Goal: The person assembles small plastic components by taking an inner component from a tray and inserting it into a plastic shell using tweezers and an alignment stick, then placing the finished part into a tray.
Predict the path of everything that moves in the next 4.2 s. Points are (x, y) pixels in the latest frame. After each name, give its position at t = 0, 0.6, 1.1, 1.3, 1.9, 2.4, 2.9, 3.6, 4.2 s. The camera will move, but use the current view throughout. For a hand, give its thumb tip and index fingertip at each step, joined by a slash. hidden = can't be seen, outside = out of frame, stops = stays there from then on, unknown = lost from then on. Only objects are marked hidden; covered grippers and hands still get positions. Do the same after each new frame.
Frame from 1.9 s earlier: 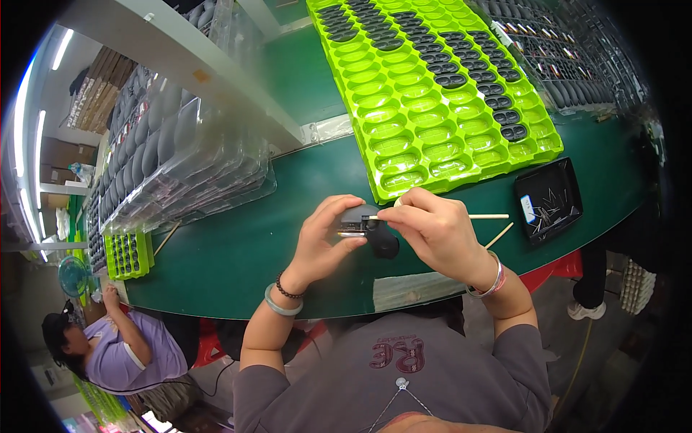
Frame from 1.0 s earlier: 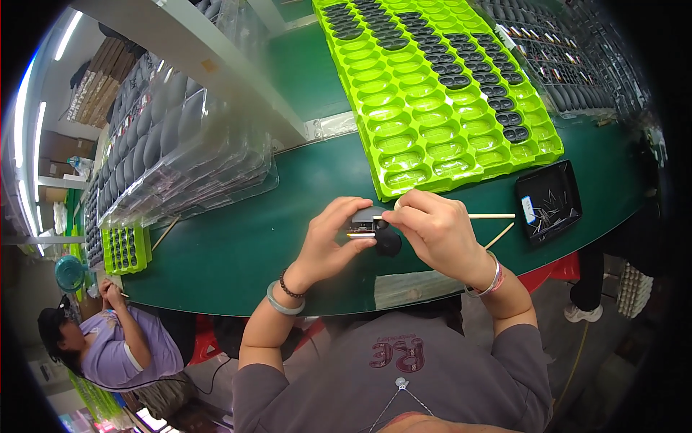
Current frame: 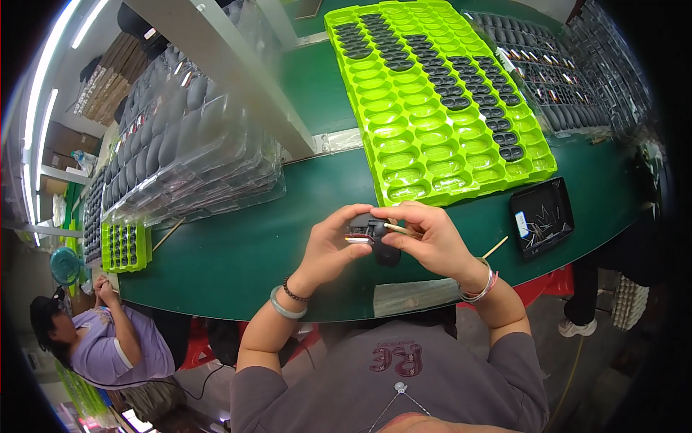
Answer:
dark gray earbud case assembly with lid: (365, 228) (383, 223) (398, 205) (390, 206) (386, 214) (267, 190) hidden hidden hidden
wooden alignment stick: (438, 241) (441, 230) hidden hidden hidden (459, 214) (459, 213) (455, 213) (464, 221)
left hand: (372, 251)/(369, 208) (381, 235)/(381, 212) (387, 226)/(392, 207) (381, 221)/(385, 202) (370, 228)/(380, 211) (257, 204)/(247, 157) (210, 48)/(203, 45) (209, 63)/(207, 60) (180, 124)/(206, 124)
right hand: (390, 240)/(376, 211) (393, 227)/(395, 209) (409, 216)/(401, 187) (403, 221)/(392, 190) (410, 223)/(395, 200) (490, 180)/(463, 215) (489, 164)/(472, 199) (484, 163)/(470, 201) (459, 180)/(466, 201)

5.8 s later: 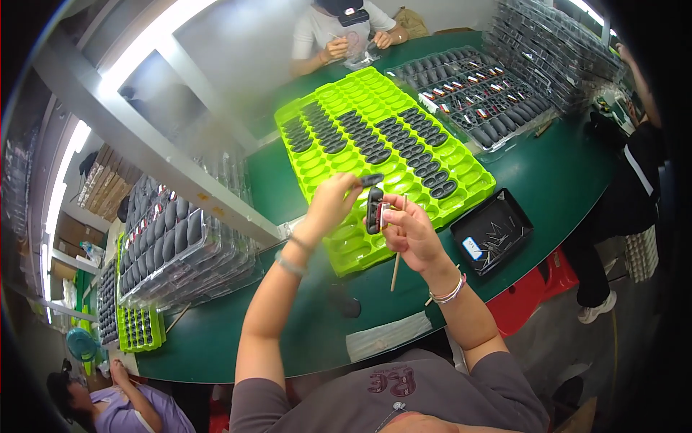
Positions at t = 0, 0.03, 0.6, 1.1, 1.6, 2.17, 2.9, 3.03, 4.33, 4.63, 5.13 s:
dark gray inner component with battery: (375, 211) (375, 215) (338, 276) (341, 278) (340, 283) (336, 284) (342, 278) (344, 273) (333, 285) stops
dark gray oval lid shell: (371, 180) (367, 189) (314, 268) (318, 282) (319, 283) (323, 286) (322, 283) (321, 283) (313, 289) stops
wooden alignment stick: (398, 247) (400, 245) (373, 284) (374, 283) (372, 284) (371, 285) (373, 283) (374, 281) (368, 286) stops
left hand: (359, 190)/(358, 186) (354, 201)/(354, 196) (310, 269)/(312, 249) (307, 272)/(329, 260) (309, 273)/(334, 262) (315, 271)/(336, 263) (317, 273)/(329, 260) (315, 274)/(328, 261) (310, 285)/(314, 268) (315, 285)/(318, 264) (321, 288)/(320, 269)
right hand: (386, 213)/(375, 202) (388, 212)/(377, 202) (347, 272)/(333, 264) (350, 273)/(336, 267) (350, 277)/(334, 274) (346, 283)/(333, 277) (351, 275)/(337, 269) (352, 268)/(338, 264) (342, 280)/(329, 278) stops

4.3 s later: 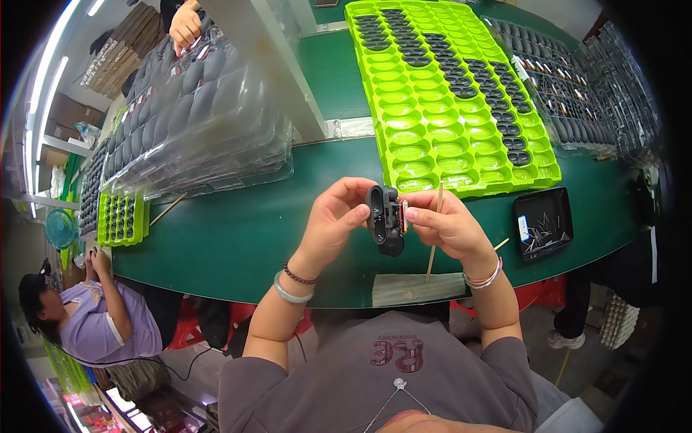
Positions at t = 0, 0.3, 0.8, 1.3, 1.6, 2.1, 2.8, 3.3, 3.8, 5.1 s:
dark gray inner component with battery: (394, 214) (393, 215) (391, 215) (391, 216) (390, 216) (390, 220) (391, 208) (359, 202) (368, 202) (372, 202)
dark gray oval lid shell: (376, 213) (377, 212) (376, 214) (376, 214) (376, 212) (377, 214) (392, 196) (363, 192) (373, 193) (376, 193)
wooden alignment stick: (436, 229) (436, 231) (435, 231) (435, 231) (435, 231) (434, 232) (426, 240) (514, 240) (558, 239) (557, 232)
left hand: (367, 207)/(372, 185) (373, 208)/(377, 181) (377, 213)/(377, 188) (379, 212)/(379, 187) (380, 214)/(380, 189) (381, 221)/(384, 191) (396, 229)/(386, 184) (363, 209)/(364, 186) (372, 209)/(373, 188) (373, 205)/(378, 188)
right hand: (409, 212)/(388, 203) (408, 211)/(388, 202) (406, 212)/(389, 203) (406, 212)/(388, 205) (402, 214)/(388, 202) (397, 230)/(387, 211) (394, 218)/(394, 189) (459, 215)/(455, 192) (539, 220)/(541, 221) (539, 216)/(543, 216)

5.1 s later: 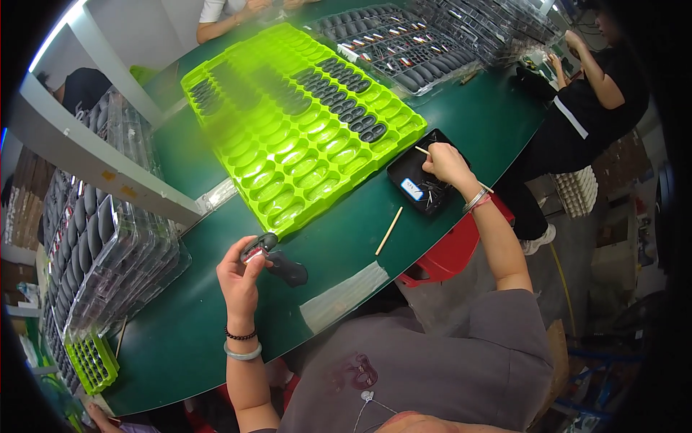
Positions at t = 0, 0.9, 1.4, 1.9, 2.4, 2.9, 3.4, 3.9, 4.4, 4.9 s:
dark gray inner component with battery: (257, 250) (265, 255) (258, 257) (258, 256) (254, 257) (260, 265) (262, 265) (269, 265) (258, 264) (265, 267)
dark gray oval lid shell: (256, 241) (263, 246) (253, 248) (254, 247) (251, 247) (258, 255) (260, 255) (267, 256) (256, 253) (262, 256)
wooden alignment stick: (455, 169) (395, 180) (301, 230) (301, 230) (320, 217) (317, 228) (320, 228) (326, 234) (315, 232) (318, 231)
small metal hinge pin: hidden (350, 173) (261, 237) (263, 239) (271, 240) (274, 249) (277, 250) hidden hidden hidden
left hand: (259, 253)/(257, 236) (272, 265)/(262, 236) (266, 267)/(254, 235) (269, 266)/(255, 237) (264, 267)/(246, 241) (272, 276)/(254, 247) (273, 274)/(255, 248) (281, 274)/(261, 249) (270, 273)/(250, 246) (277, 276)/(257, 248)
right hand: (429, 166)/(433, 165) (352, 177)/(348, 166) (266, 239)/(265, 233) (270, 239)/(269, 234) (279, 220)/(271, 207) (292, 247)/(279, 243) (294, 247)/(278, 242) (289, 254)/(284, 247) (289, 248)/(278, 242) (286, 250)/(280, 246)

